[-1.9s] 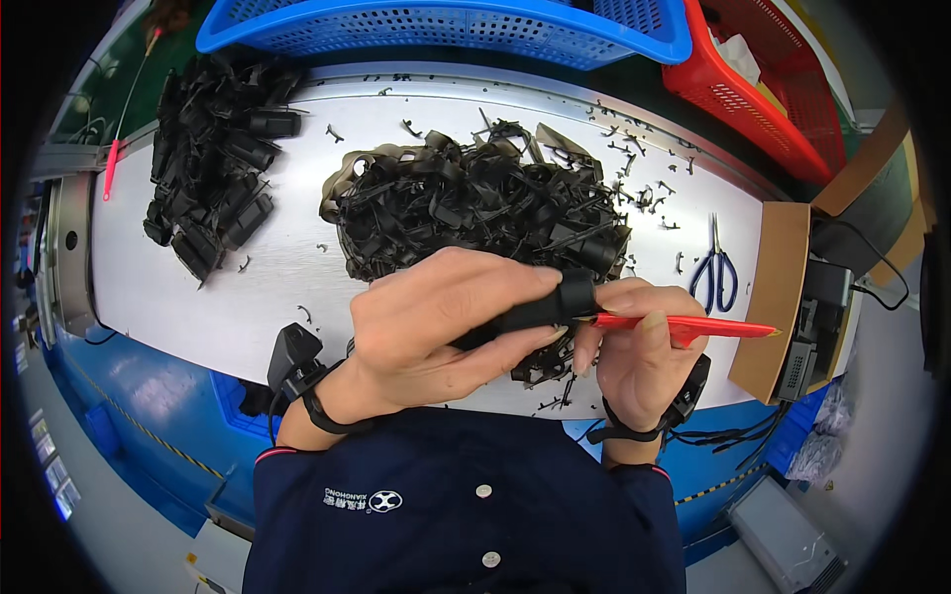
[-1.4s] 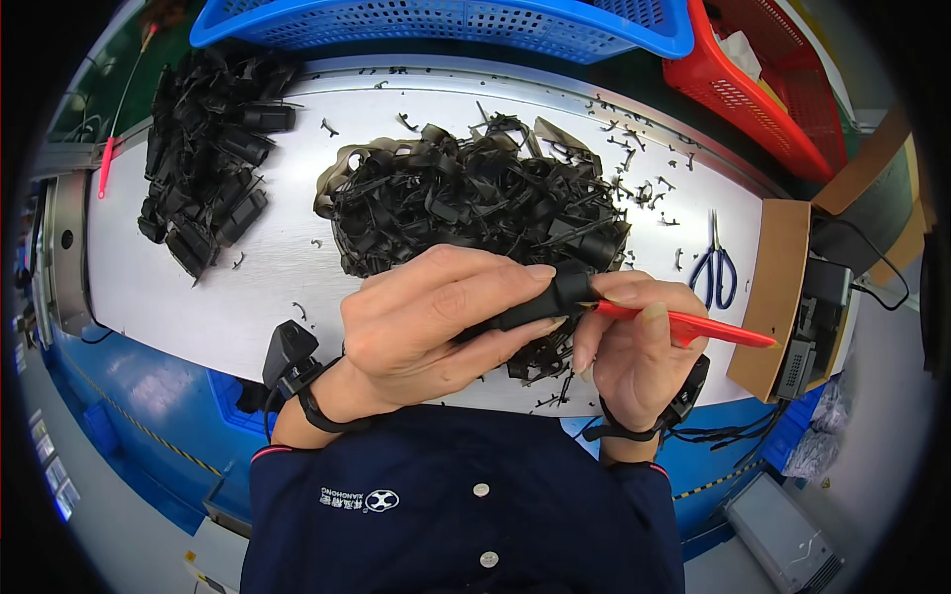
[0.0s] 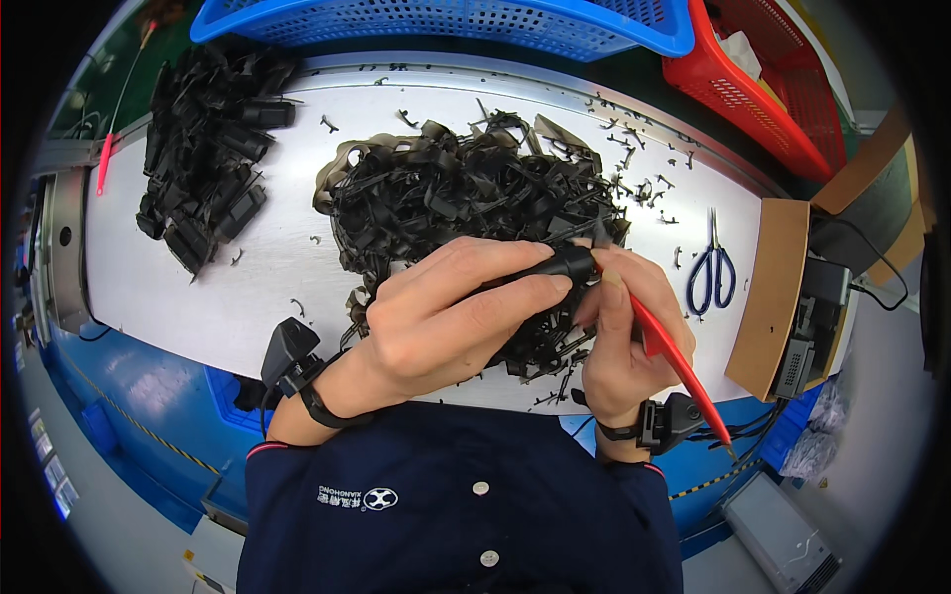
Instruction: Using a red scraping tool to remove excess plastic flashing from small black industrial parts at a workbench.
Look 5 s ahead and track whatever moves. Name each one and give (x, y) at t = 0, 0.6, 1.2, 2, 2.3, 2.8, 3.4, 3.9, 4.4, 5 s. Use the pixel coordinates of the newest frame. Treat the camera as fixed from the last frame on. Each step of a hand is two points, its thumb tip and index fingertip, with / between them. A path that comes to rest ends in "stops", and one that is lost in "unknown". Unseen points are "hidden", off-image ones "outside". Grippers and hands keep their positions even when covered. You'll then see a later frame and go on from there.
red scraping tool: (664, 342) (665, 324) (673, 281) (700, 267) (720, 271) (737, 284) (680, 302) (650, 324) (637, 358) (659, 306)
black plastic connector housing: (553, 267) (533, 306) outside hidden hidden hidden hidden hidden hidden hidden
black plastic connector housing: (588, 242) (588, 242) (588, 242) (588, 242) (588, 242) (581, 191) (536, 248) (527, 244) (515, 257) (529, 331)
left hand: (526, 294)/(557, 272) (536, 333)/(524, 267) outside outside (601, 498)/(642, 520) (576, 233)/(564, 185) (529, 302)/(484, 247) (532, 279)/(527, 216) (528, 277)/(526, 247) (559, 355)/(554, 306)
right hand: (603, 275)/(599, 253) (558, 334)/(548, 316) (606, 254)/(591, 240) (670, 234)/(642, 221) (700, 237)/(670, 220) (733, 255)/(699, 228) (652, 287)/(599, 256) (579, 292)/(576, 255) (588, 266)/(609, 242) (639, 221)/(644, 209)

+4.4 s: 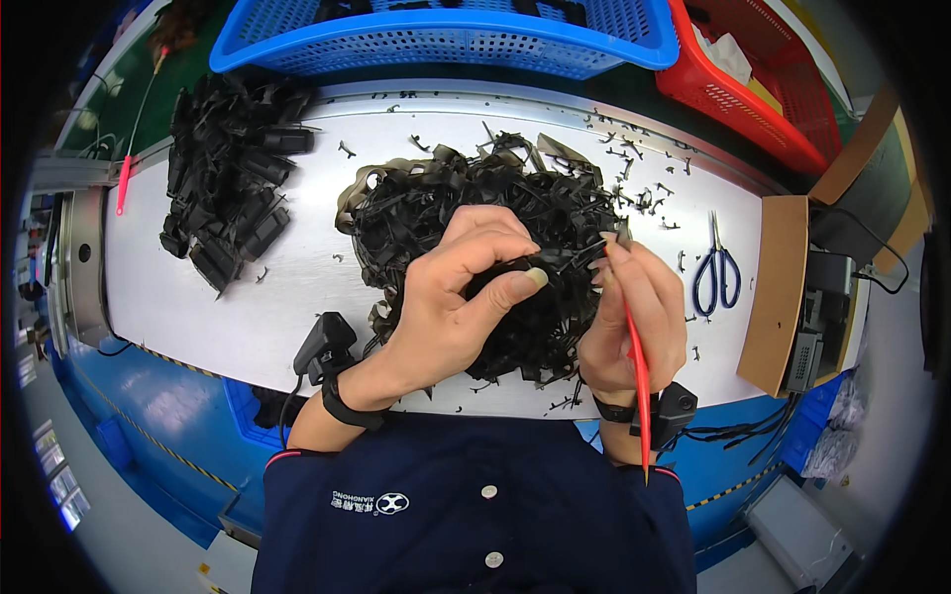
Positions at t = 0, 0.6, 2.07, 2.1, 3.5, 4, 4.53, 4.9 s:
red scraping tool: (639, 353) (661, 306) (633, 289) (636, 292) (657, 332) (663, 317) (651, 331) (666, 287)
black plastic connector housing: (523, 267) (541, 336) (523, 296) (524, 296) (524, 283) (536, 287) (533, 281) (540, 266)
left hand: (536, 284)/(533, 258) (568, 357)/(562, 312) (505, 286)/(516, 245) (508, 285)/(516, 246) (520, 296)/(513, 233) (523, 315)/(523, 253) (527, 304)/(530, 248) (529, 293)/(547, 245)
right hand: (590, 271)/(607, 248) (637, 228)/(641, 216) (606, 278)/(569, 281) (603, 279)/(568, 281) (622, 340)/(585, 299) (644, 318)/(597, 291) (602, 282)/(594, 258) (647, 276)/(604, 265)

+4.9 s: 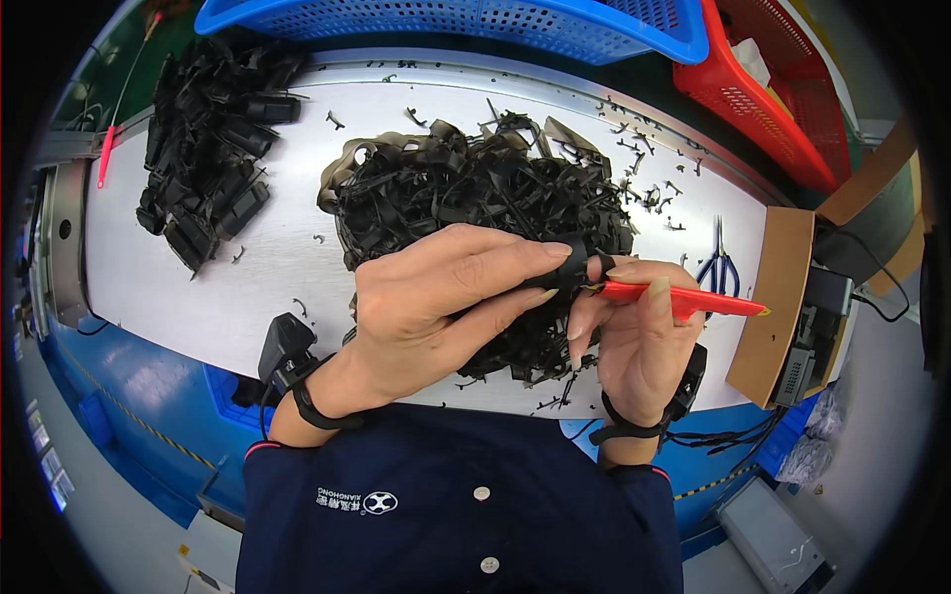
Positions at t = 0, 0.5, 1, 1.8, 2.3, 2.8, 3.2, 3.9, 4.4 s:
red scraping tool: (681, 298) (678, 303) (679, 300) (677, 315) (666, 272) (708, 274) (657, 246) (675, 243) (674, 420)
black plastic connector housing: (547, 266) (553, 271) (554, 273) (533, 294) (542, 16) hidden hidden hidden hidden
black plastic connector housing: (242, 209) (242, 209) (242, 209) (242, 209) (242, 209) (242, 209) (242, 209) (167, 230) (550, 282)
black plastic connector housing: (230, 192) (230, 192) (230, 192) (230, 192) (230, 192) (230, 192) (230, 192) (192, 206) (587, 262)
left hand: (529, 292)/(557, 243) (530, 295)/(562, 250) (531, 296)/(563, 252) (528, 319)/(515, 261) (553, 68)/(492, 35) (502, 222)/(506, 175) (419, 249)/(414, 212) (156, 242)/(154, 227) (559, 329)/(574, 251)
right hand: (661, 285)/(615, 268) (655, 290)/(610, 270) (656, 285)/(612, 269) (607, 306)/(584, 294) (590, 245)/(579, 236) (664, 240)/(641, 226) (607, 226)/(586, 230) (640, 216)/(617, 212) (618, 443)/(581, 401)

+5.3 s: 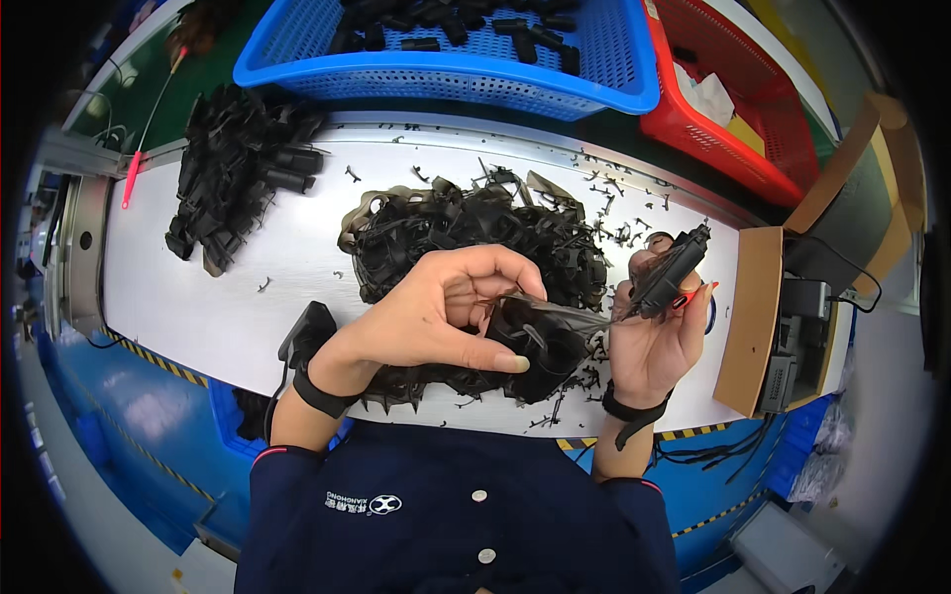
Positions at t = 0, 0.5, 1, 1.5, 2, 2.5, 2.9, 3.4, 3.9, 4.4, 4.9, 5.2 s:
red scraping tool: (692, 294) (662, 281) (629, 323) (636, 304) (631, 330) (604, 375) (604, 360) (556, 338) (620, 338) (692, 304) (631, 308) (634, 312)
black plastic connector housing: (528, 339) (447, 240) (498, 299) (508, 277) (514, 292) (523, 287) (524, 367) (455, 350) (521, 318) (616, 298) (551, 310) (529, 314)
black plastic connector housing: (557, 353) (478, 278) (527, 288) (555, 272) (534, 237) stops
left hand: (512, 375)/(535, 295) (476, 258)/(472, 202) (520, 314)/(527, 250) (519, 304)/(523, 254) (525, 316)/(527, 266) (521, 301)/(519, 290) (551, 408)/(540, 350) (520, 404)/(517, 315) (530, 387)/(526, 236) (533, 336)/(531, 222) (526, 334)/(556, 285) (533, 332)/(529, 275)
right hand: (708, 295)/(680, 254) (641, 269)/(621, 260) (600, 329)/(560, 318) (592, 294)/(573, 283) (567, 313)/(563, 289) (543, 300)/(556, 280) (573, 273)/(590, 261) (512, 298)/(515, 281) (552, 360)/(531, 336) (669, 304)/(641, 293) (590, 328)/(563, 319) (607, 323)/(572, 314)

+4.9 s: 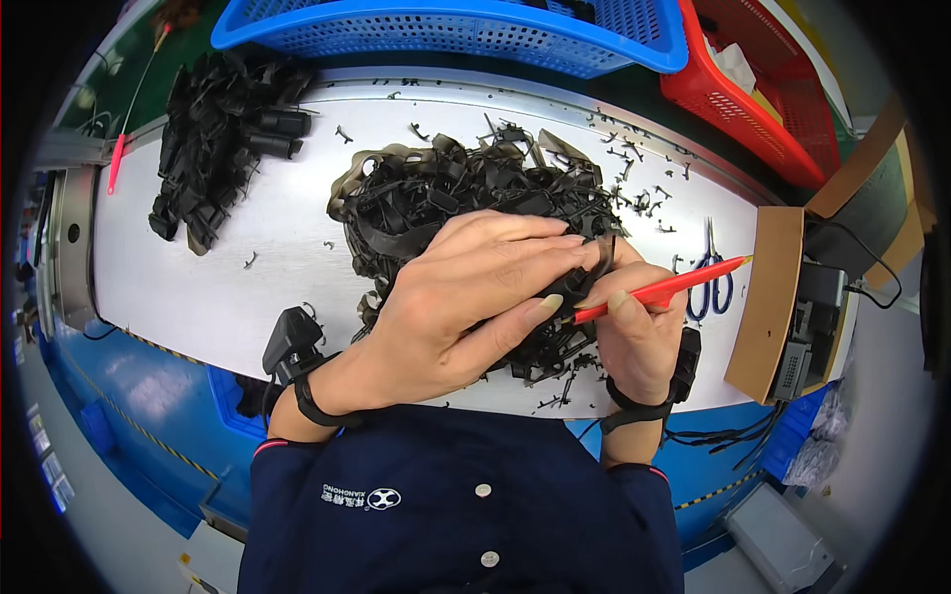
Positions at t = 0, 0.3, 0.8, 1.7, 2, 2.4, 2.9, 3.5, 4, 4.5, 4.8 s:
red scraping tool: (663, 288) (667, 293) (676, 292) (698, 317) (692, 313) (696, 330) (698, 330) (671, 324) (692, 315) (679, 306) (665, 349)
black plastic connector housing: (568, 285) (542, 288) (547, 292) (537, 301) (531, 283) (531, 286) (534, 302) (542, 299) (547, 290) (554, 289) (557, 283)
left hand: (542, 313)/(578, 258) (550, 312)/(548, 246) (546, 314)/(557, 261) (542, 324)/(546, 266) (526, 293)/(530, 191) (518, 302)/(528, 221) (526, 349)/(501, 272) (544, 330)/(513, 277) (541, 315)/(524, 282) (540, 312)/(537, 283) (530, 301)/(543, 276)
right hand: (617, 309)/(584, 297) (637, 304)/(595, 291) (673, 283)/(618, 287) (674, 290)/(647, 256) (656, 288)/(636, 258) (679, 334)/(666, 290) (685, 339)/(641, 316) (637, 330)/(611, 299) (657, 296)/(627, 278) (650, 297)/(617, 284) (602, 292)/(599, 270)

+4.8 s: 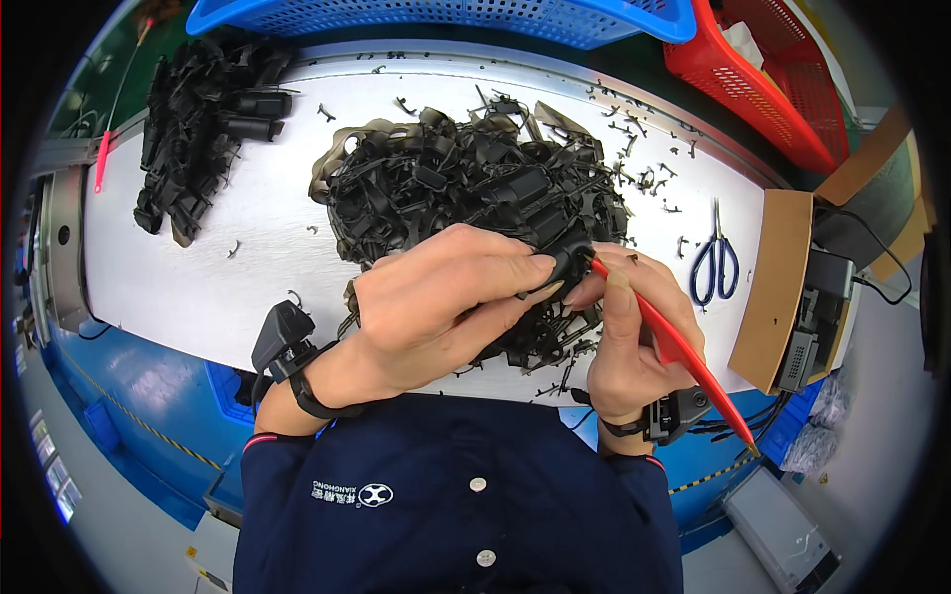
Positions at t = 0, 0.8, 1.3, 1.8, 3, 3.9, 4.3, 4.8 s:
red scraping tool: (673, 342) (696, 304) (666, 327) (707, 326) (681, 272) (691, 274) (692, 275) (681, 294)
black plastic connector housing: (556, 267) (555, 278) (547, 274) (547, 315) (491, 174) outside hidden hidden
black plastic connector housing: (516, 189) (516, 189) (516, 189) (516, 189) (516, 189) (516, 189) (512, 218) (527, 224)
left hand: (526, 286)/(540, 260) (539, 301)/(532, 268) (532, 300)/(526, 271) (529, 343)/(517, 269) (485, 204)/(455, 152) outside (491, 250)/(513, 213) (522, 255)/(517, 164)
right hand: (605, 278)/(602, 254) (661, 284)/(625, 269) (624, 245)/(627, 224) (632, 326)/(627, 302) (600, 232)/(597, 226) (629, 212)/(627, 204) (619, 222)/(618, 211) (630, 308)/(590, 285)

